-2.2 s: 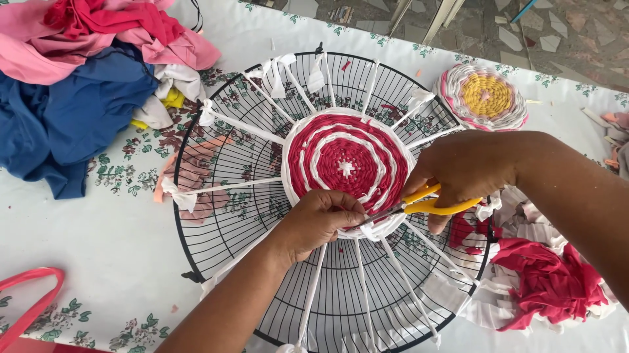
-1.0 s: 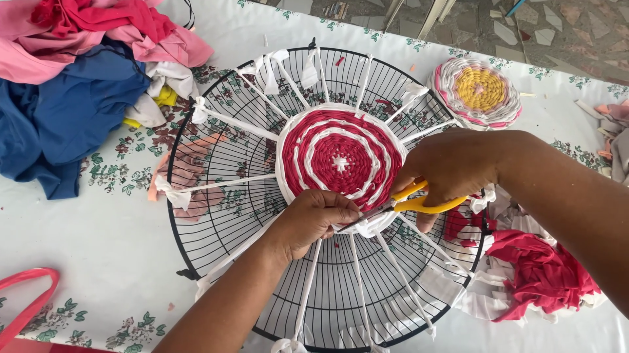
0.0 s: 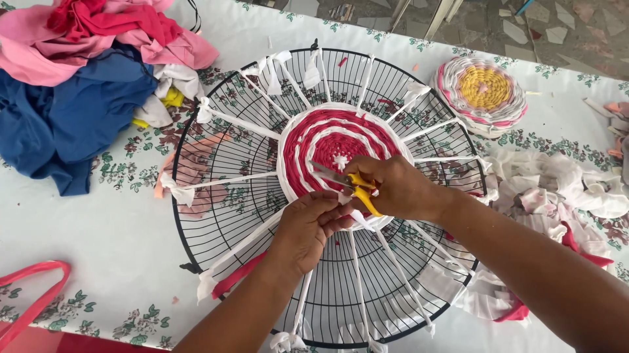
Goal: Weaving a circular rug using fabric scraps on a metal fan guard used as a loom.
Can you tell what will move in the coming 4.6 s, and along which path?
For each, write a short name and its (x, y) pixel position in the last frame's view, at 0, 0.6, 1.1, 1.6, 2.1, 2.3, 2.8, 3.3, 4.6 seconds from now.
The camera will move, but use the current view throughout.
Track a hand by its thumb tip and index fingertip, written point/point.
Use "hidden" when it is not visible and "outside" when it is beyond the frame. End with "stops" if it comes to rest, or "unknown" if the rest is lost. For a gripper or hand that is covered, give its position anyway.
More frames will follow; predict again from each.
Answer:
yellow-handled scissors: (354, 184) (350, 165) (353, 165) (349, 172) (354, 173) (355, 174) (372, 197) (487, 199) (511, 176)
left hand: (335, 200)/(336, 195) (340, 201)/(342, 196) (334, 194)/(339, 193) (333, 200)/(333, 199) (329, 197)/(331, 202) (342, 202)/(339, 210) (342, 215)/(344, 219) (326, 201)/(334, 205) (331, 202)/(336, 205)
right hand: (355, 203)/(344, 173) (348, 188)/(338, 161) (347, 198)/(342, 172) (348, 199)/(338, 175) (345, 202)/(340, 176) (348, 202)/(344, 175) (379, 223)/(367, 188) (509, 229)/(505, 196) (497, 187)/(526, 181)

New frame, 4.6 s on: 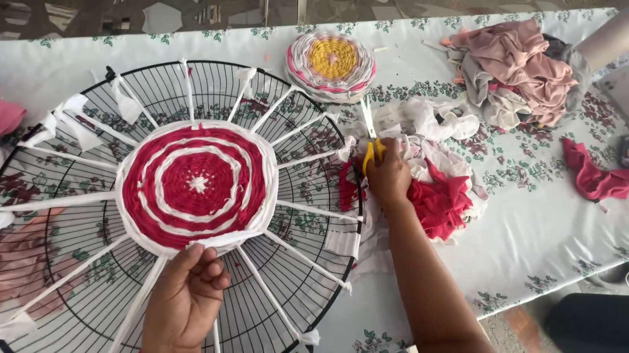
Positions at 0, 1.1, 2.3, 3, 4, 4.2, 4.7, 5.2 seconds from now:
yellow-handled scissors: (374, 144) (229, 186) (231, 212) (230, 230) (241, 241) (244, 216) (233, 216) (249, 193)
short white fabric strip end: (222, 240) (233, 246) (206, 252) (208, 250) (200, 254) (202, 252) (202, 248) (206, 247)
long white fabric strip: (391, 134) (287, 227) (240, 246) (232, 251) (233, 265) (235, 260) (273, 258) (255, 251)
left hand: (194, 250)/(202, 250) (202, 245)/(194, 255) (216, 253)/(204, 250) (214, 254)/(203, 250) (220, 262)/(203, 253) (221, 266)/(203, 251) (215, 268)/(202, 248) (224, 257)/(207, 247)
right hand: (367, 158)/(386, 144) (235, 219)/(222, 182) (239, 245)/(222, 214) (239, 251)/(206, 206) (238, 268)/(203, 199) (235, 254)/(208, 198) (242, 261)/(227, 242) (238, 245)/(235, 216)

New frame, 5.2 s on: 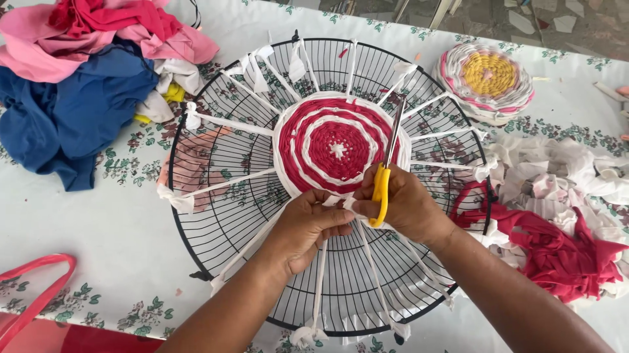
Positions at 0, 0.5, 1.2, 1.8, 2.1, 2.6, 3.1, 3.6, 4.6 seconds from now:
yellow-handled scissors: (385, 169) (389, 170) (392, 177) (393, 191) (395, 191) (397, 189) (383, 181) (392, 178) (437, 209)
short white fabric strip end: (336, 201) (341, 205) (338, 205) (341, 209) (342, 208) (340, 209) (343, 209) (350, 213) (349, 214)
long white fabric strip: (374, 222) (371, 221) (364, 221) (368, 227) (370, 228) (370, 227) (404, 237) (414, 239) (414, 244)
left hand: (351, 215)/(334, 201) (354, 211)/(335, 207) (353, 213)/(335, 205) (351, 215)/(340, 210) (353, 215)/(341, 210) (354, 217)/(340, 210) (355, 210)/(339, 209) (359, 221)/(349, 214) (356, 224)/(346, 220)
right hand: (359, 211)/(364, 184) (361, 210)/(362, 178) (360, 213)/(367, 155) (366, 217)/(357, 171) (367, 217)/(359, 172) (372, 222)/(363, 174) (367, 220)/(363, 193) (381, 221)/(372, 197) (470, 248)/(437, 219)

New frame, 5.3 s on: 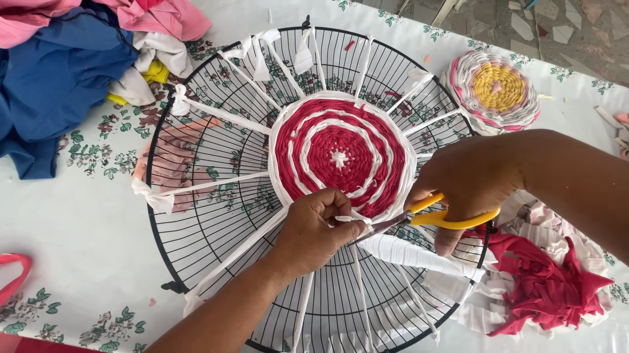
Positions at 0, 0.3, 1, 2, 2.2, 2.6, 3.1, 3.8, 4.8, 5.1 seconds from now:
yellow-handled scissors: (417, 215) (415, 215) (414, 216) (481, 223) (515, 231) (466, 222) (469, 215) stops
short white fabric strip end: (350, 219) (350, 218) (351, 221) (331, 215) (327, 210) (335, 210) (340, 213) (331, 215) (328, 216) (331, 210)
long white fabric strip: (413, 255) (413, 255) (414, 256) (406, 252) (402, 247) (410, 247) (394, 238) (366, 231) (365, 237) (349, 223)
left hand: (358, 231)/(348, 224) (359, 231)/(350, 223) (361, 233)/(353, 225) (337, 226)/(330, 216) (331, 218)/(324, 209) (338, 221)/(332, 208) (340, 218)/(334, 212) (338, 220)/(330, 214) (336, 224)/(326, 219) (327, 215)/(333, 214)
right hand: (448, 257)/(420, 219) (444, 258)/(416, 217) (445, 256)/(419, 226) (523, 234)/(486, 214) (546, 246)/(514, 225) (493, 241)/(482, 220) (408, 234)/(401, 210) (360, 216)/(353, 209) (358, 223)/(347, 219) (357, 223)/(350, 224)

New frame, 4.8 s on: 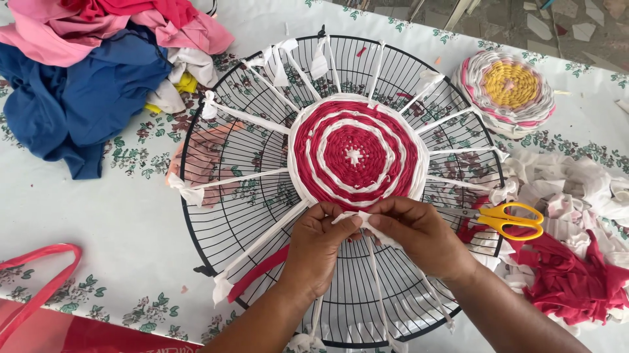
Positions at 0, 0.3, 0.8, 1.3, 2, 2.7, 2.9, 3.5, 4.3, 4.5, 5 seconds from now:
long white fabric strip: (383, 236) (367, 223) (361, 223) (454, 244) (454, 243) (457, 244) (462, 246) (458, 245) (386, 218) (368, 225) (363, 219)
left hand: (354, 224)/(345, 219) (345, 215)/(351, 214) (346, 215)/(352, 214) (348, 219)/(353, 214) (349, 213)/(353, 204) (338, 203)/(348, 204) (336, 196)/(344, 200) (346, 207)/(351, 207) (347, 216)/(347, 213) (348, 213)/(353, 211) (349, 212)/(353, 213)
right hand: (376, 222)/(365, 219) (375, 222)/(368, 224) (366, 225)/(363, 225) (356, 218)/(357, 209) (363, 214)/(359, 211) (363, 221)/(358, 223) (364, 221)/(357, 220) (361, 219)/(357, 223) (371, 222)/(367, 226) (371, 226)/(367, 226) (364, 217)/(363, 211)

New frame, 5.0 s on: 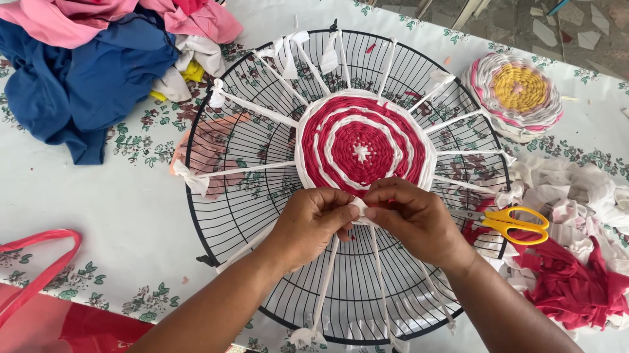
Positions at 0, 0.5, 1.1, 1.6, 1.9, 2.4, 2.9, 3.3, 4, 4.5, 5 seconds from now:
short white fabric strip end: (358, 205) (358, 205) (370, 200) (360, 196) (359, 197) (351, 198) (371, 164) (370, 171) (356, 152) (368, 140) (333, 154)
long white fabric strip: (368, 218) (367, 217) (396, 217) (408, 236) (408, 221) (417, 211) (384, 212) (400, 185) (400, 179) (379, 202) (410, 159)
left hand: (354, 210)/(357, 212) (357, 212)/(359, 209) (362, 197)/(369, 199) (350, 188)/(356, 189) (349, 191)/(353, 192) (341, 197)/(348, 195) (372, 173)/(373, 165) (368, 178)/(368, 170) (350, 156)/(351, 155) (372, 141)/(370, 141) (330, 160)/(328, 151)
right hand: (369, 215)/(367, 209) (369, 212)/(366, 214) (402, 219)/(396, 202) (403, 227)/(401, 201) (398, 226)/(395, 214) (458, 220)/(446, 231) (387, 206)/(383, 213) (431, 186)/(428, 186) (448, 165)/(439, 191) (373, 168)/(376, 185) (480, 130)/(480, 153)

